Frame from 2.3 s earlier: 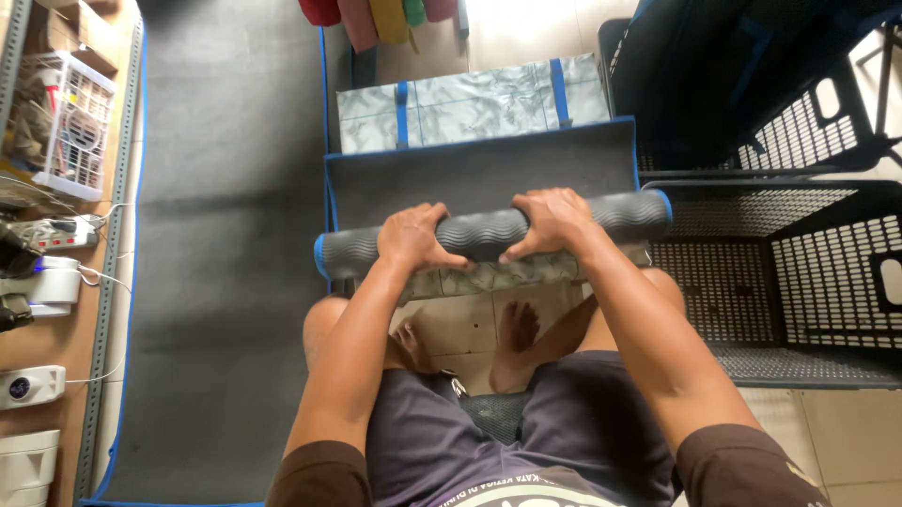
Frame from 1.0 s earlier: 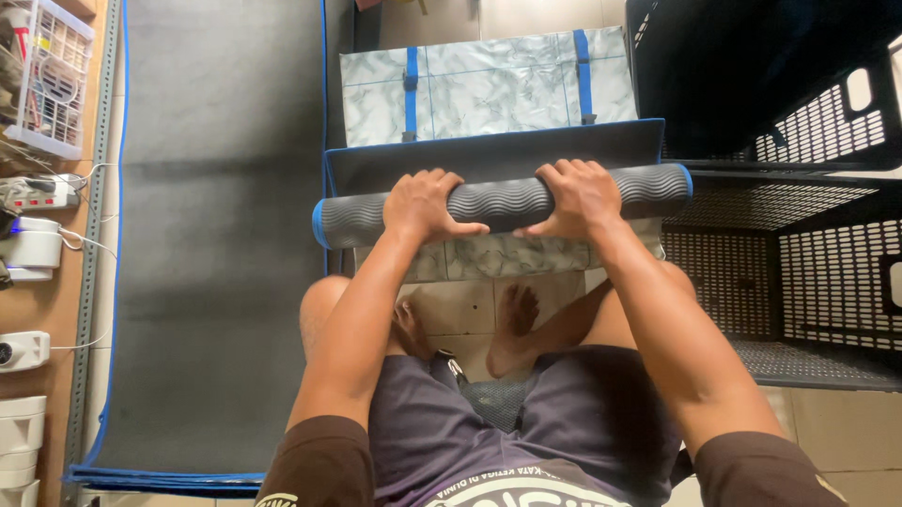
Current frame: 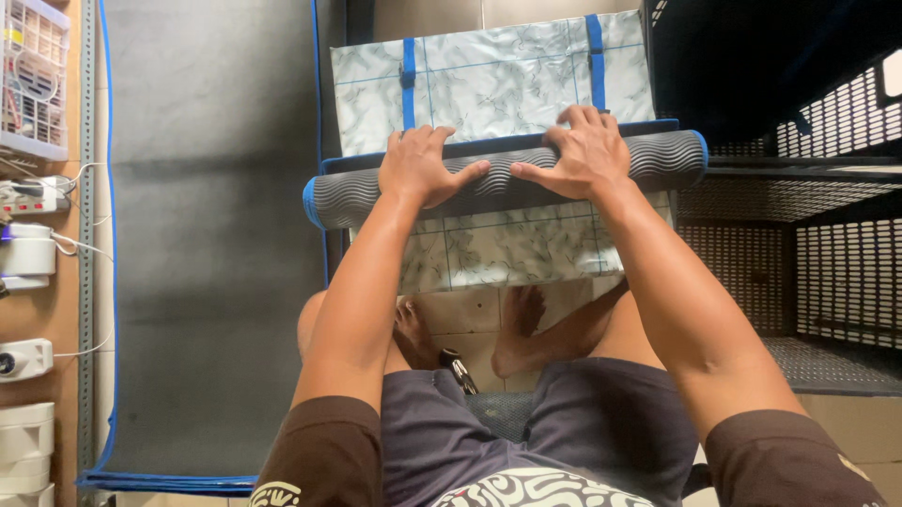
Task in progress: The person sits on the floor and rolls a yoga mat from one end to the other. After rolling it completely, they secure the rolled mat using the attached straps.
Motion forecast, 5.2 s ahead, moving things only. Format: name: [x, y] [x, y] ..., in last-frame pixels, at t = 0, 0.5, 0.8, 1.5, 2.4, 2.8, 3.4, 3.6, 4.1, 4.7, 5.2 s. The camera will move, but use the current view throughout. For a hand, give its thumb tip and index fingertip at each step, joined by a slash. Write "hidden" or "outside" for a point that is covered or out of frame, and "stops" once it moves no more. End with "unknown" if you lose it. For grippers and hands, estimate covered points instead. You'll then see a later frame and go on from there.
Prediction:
black yoga mat with blue trim: [505, 177] [504, 192] [511, 223] [515, 239] [505, 237] [499, 236] [494, 235] [491, 233] [502, 254] [511, 234] [495, 233]
blue buckle strap: [598, 68] [598, 68] [598, 68] [598, 68] [598, 68] [598, 68] [598, 68] [598, 68] [598, 68] [591, 244] [609, 260]
left hand: [486, 167]/[451, 135] [490, 195]/[445, 173] [487, 261]/[456, 200] [471, 268]/[472, 222] [460, 268]/[457, 218] [462, 269]/[453, 219] [578, 268]/[607, 180] [566, 250]/[601, 182] [563, 294]/[620, 227] [579, 262]/[621, 184] [581, 257]/[615, 190]
right hand: [510, 172]/[549, 152] [517, 199]/[561, 159] [528, 252]/[563, 195] [606, 258]/[639, 203] [610, 275]/[632, 188] [604, 255]/[616, 201] [608, 256]/[617, 205] [608, 257]/[619, 208] [679, 216]/[695, 185] [600, 272]/[591, 265] [624, 270]/[614, 263]

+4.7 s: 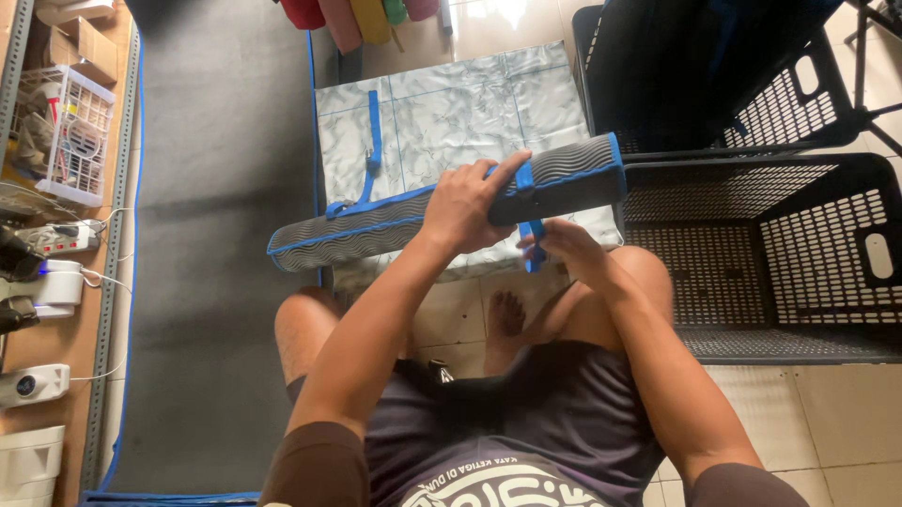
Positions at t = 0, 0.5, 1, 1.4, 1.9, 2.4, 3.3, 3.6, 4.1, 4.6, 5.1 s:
black yoga mat with blue trim: [444, 207] [445, 221] [446, 220] [443, 222] [442, 221] [441, 221] [442, 221] [442, 220] [442, 221] [442, 226] [471, 213]
blue buckle strap: [530, 225] [555, 236] [559, 230] [557, 228] [557, 229] [558, 220] [552, 223] [552, 214] [549, 209] [540, 194] [540, 194]
left hand: [508, 231]/[524, 155] [522, 238]/[543, 177] [524, 235]/[556, 185] [523, 237]/[555, 189] [520, 237]/[554, 192] [519, 235]/[553, 191] [520, 236]/[549, 193] [524, 231]/[550, 184] [527, 230]/[540, 175] [527, 232]/[538, 180] [364, 272]/[357, 192]
right hand: [531, 242]/[525, 238] [557, 243]/[549, 239] [554, 235]/[545, 223] [550, 230]/[546, 220] [553, 234]/[552, 218] [547, 230]/[558, 220] [542, 219]/[551, 213] [548, 216]/[557, 210] [545, 227]/[553, 223] [535, 238]/[543, 176] [556, 236]/[553, 180]

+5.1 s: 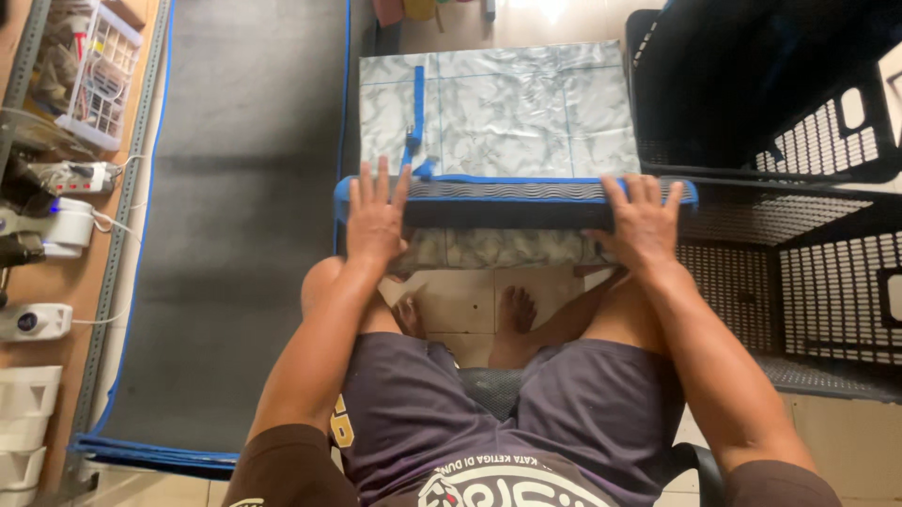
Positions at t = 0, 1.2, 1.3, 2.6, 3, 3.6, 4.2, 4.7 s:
black yoga mat with blue trim: [516, 201] [527, 198] [528, 198] [527, 243] [515, 191] [519, 196] stops
blue buckle strap: [414, 138] [414, 138] [414, 138] [432, 212] [444, 241] [435, 234] [435, 225] [433, 224]
left hand: [399, 248]/[406, 165] [400, 188]/[397, 183] [401, 189]/[397, 184] [436, 256]/[459, 250] [444, 247]/[442, 246] [436, 244]/[432, 231] [441, 230]/[430, 224] [436, 231]/[427, 224]
right hand: [597, 236]/[604, 178] [445, 223]/[435, 192] [444, 224]/[438, 198] [486, 298]/[447, 253] [455, 223]/[430, 164] [448, 240]/[422, 184] stops

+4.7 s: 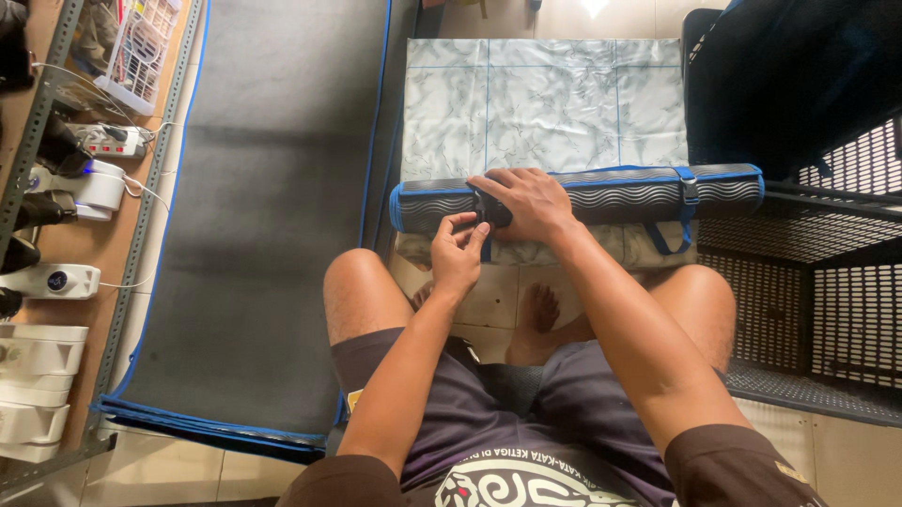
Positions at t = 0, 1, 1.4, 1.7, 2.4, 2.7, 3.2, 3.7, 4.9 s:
black yoga mat with blue trim: [578, 196] [578, 195] [578, 195] [578, 194] [579, 196] [577, 197] [581, 199] [558, 216] [542, 209]
left hand: [484, 224]/[474, 216] [482, 219]/[472, 211] [485, 226]/[473, 202] [487, 223]/[475, 205] [490, 218]/[473, 205] [486, 225]/[464, 224] [456, 217]/[435, 229] [410, 183]/[379, 177] [394, 185]/[359, 199]
right hand: [497, 231]/[474, 182] [498, 231]/[474, 181] [497, 233]/[473, 180] [498, 233]/[474, 180] [500, 233]/[476, 180] [497, 231]/[474, 179] [497, 232]/[475, 180] [624, 180]/[636, 166] [720, 194]/[722, 196]

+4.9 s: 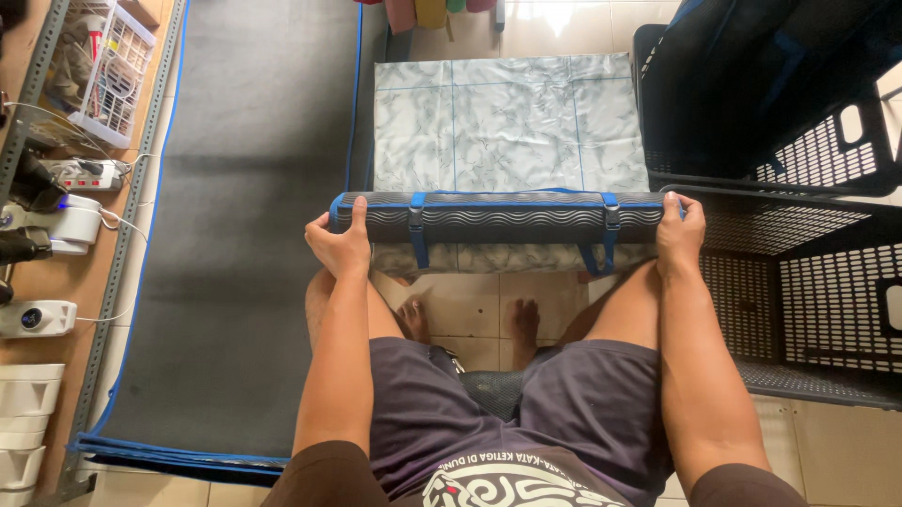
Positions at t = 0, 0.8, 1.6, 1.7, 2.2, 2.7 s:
left hand: [363, 202]/[330, 217] [364, 200]/[342, 218] [374, 192]/[339, 211] [375, 192]/[342, 211] [388, 196]/[347, 210] [401, 191]/[352, 207]
right hand: [673, 193]/[675, 195] [679, 197]/[683, 192] [674, 195]/[682, 199] [677, 194]/[684, 199] [681, 198]/[692, 202] [682, 196]/[695, 204]

